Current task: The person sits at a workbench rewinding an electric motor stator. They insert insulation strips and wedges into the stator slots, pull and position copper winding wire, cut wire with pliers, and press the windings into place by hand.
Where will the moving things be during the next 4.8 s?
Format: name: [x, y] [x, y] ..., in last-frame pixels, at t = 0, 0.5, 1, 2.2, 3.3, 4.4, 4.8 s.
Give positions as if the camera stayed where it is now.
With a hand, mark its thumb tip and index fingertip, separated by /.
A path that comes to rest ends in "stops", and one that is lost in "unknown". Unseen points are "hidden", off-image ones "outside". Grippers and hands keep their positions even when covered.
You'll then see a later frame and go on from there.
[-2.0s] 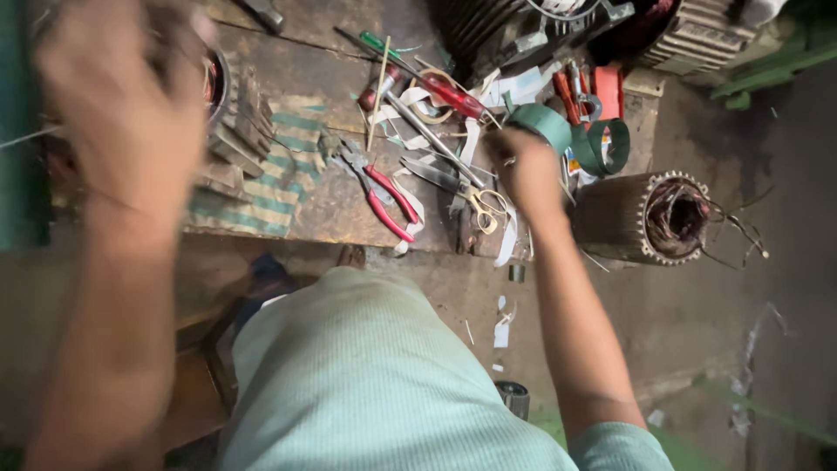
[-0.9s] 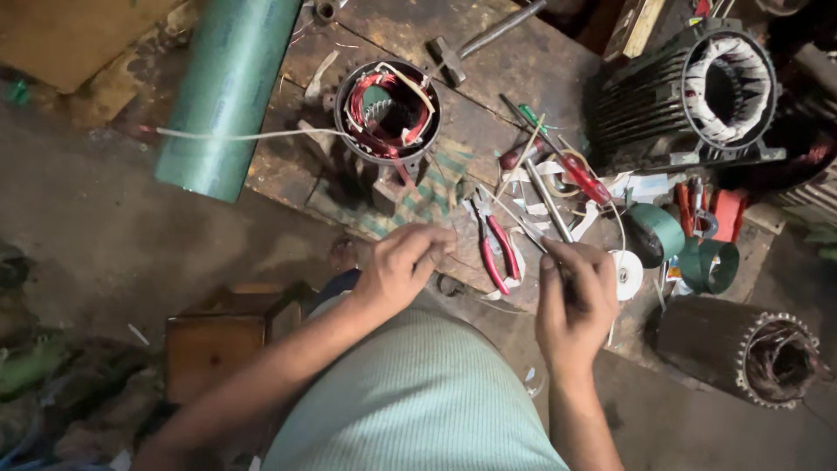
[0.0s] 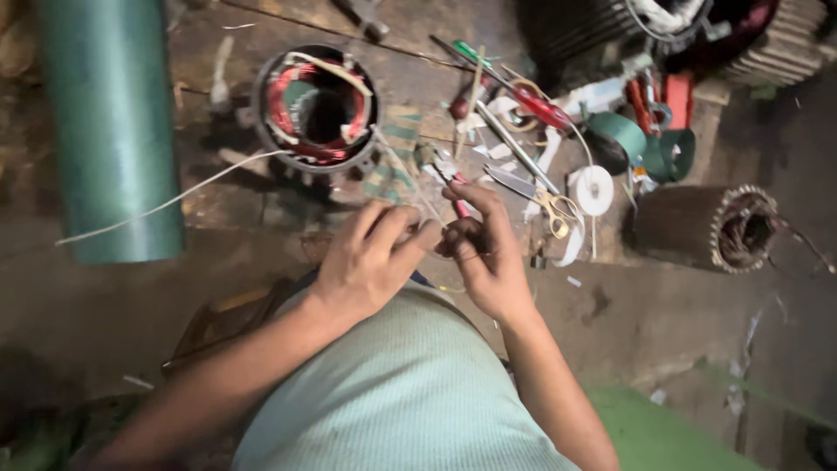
brass-handled scissors: [540, 199] [540, 199] [515, 215] [507, 183] stops
long white insulation sleeving: [575, 133] [600, 147] [570, 130] stops
short white insulation sleeve: hidden hidden hidden [606, 162] hidden outside outside
copper lead wire: [438, 255] [372, 233] hidden hidden [365, 220] [712, 292] [581, 252]
left hand: [417, 250]/[435, 227] [516, 235]/[508, 225] [513, 142]/[501, 141] [405, 173]/[414, 131] [593, 233]/[612, 221] [700, 322]/[693, 303] [706, 307]/[692, 293]
right hand: [459, 239]/[458, 189] [518, 250]/[524, 212] [526, 245]/[532, 242] [583, 205]/[574, 207] [490, 203]/[489, 162] [760, 329]/[765, 319] [802, 316]/[799, 308]

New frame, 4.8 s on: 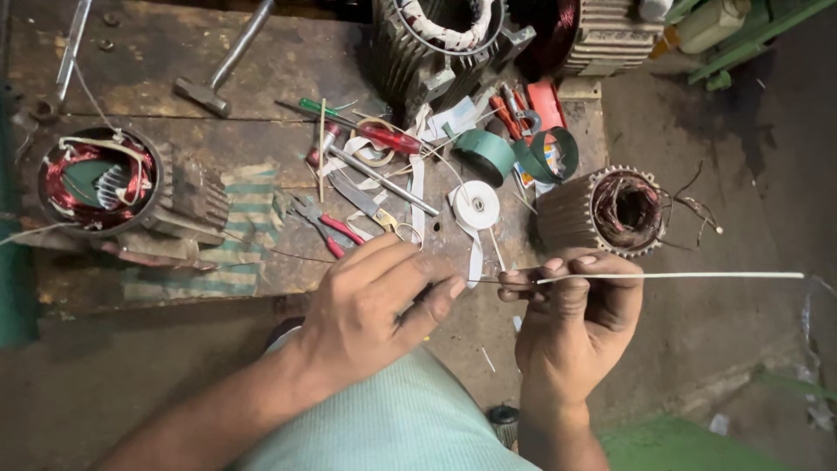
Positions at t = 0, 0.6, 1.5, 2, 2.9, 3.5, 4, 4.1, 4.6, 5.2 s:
long white insulation sleeving: [445, 162] [445, 162] [445, 162] [445, 162] [445, 162] [445, 162] [445, 162] [445, 162] [424, 145] [322, 156]
short white insulation sleeve: [672, 275] [674, 274] [670, 281] [565, 235] [408, 219] [176, 206] [196, 205] stops
copper lead wire: [307, 258] [308, 269] [307, 265] [420, 261] [183, 253] hidden hidden hidden hidden hidden
left hand: [455, 288]/[443, 276] [456, 288]/[441, 280] [459, 287]/[441, 280] [416, 276]/[413, 244] [298, 245]/[321, 217] [208, 249]/[218, 226] [129, 332]/[113, 310] [59, 341]/[20, 320] [41, 289]/[39, 276] [206, 262]/[197, 237]
right hand: [574, 277]/[581, 270] [564, 271]/[575, 258] [553, 277]/[567, 270] [480, 259]/[492, 249] [399, 219]/[403, 214] [421, 345]/[431, 306] [438, 287]/[439, 257] [445, 247]/[449, 234] [450, 155]/[444, 136] [360, 215]/[335, 199]

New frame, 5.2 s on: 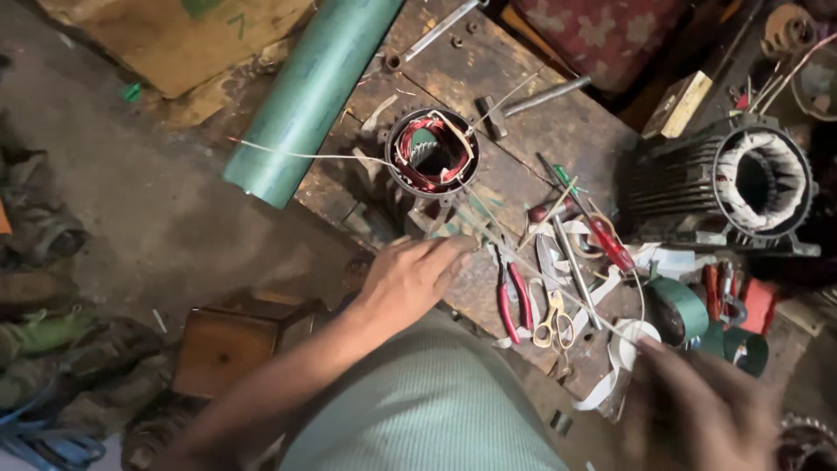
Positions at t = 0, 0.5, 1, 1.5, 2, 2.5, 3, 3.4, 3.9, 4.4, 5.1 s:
brass-handled scissors: [552, 296] [552, 296] [552, 296] [552, 296] [552, 342] [549, 326] [558, 299] stops
small stator with red copper windings: [430, 160] [430, 160] [430, 160] [430, 160] [430, 160] [430, 160] [430, 160] [437, 165] [417, 178] [424, 158] [424, 158]
long white insulation sleeving: [628, 266] [605, 246] [631, 265] [651, 297] [640, 286] [632, 272] stops
short white insulation sleeve: hidden hidden hidden hidden hidden [535, 281] [577, 348] [624, 363] [635, 314] hidden hidden
left hand: [457, 264]/[470, 245] [438, 279]/[457, 265] [435, 292]/[460, 278] [555, 344]/[553, 335] [559, 269]/[556, 262] [538, 284]/[538, 272] [462, 274]/[476, 265] [434, 136]/[455, 124] [440, 148]/[455, 148] [445, 282]/[479, 257] [504, 263]/[512, 247]
right hand: [651, 346]/[660, 329] [482, 251]/[487, 243] [470, 307]/[486, 293] [555, 346]/[563, 345] [535, 356]/[527, 362] [539, 346]/[537, 345] [550, 377]/[534, 379] [548, 414]/[534, 407] [537, 314]/[529, 304] [461, 196]/[475, 181] outside

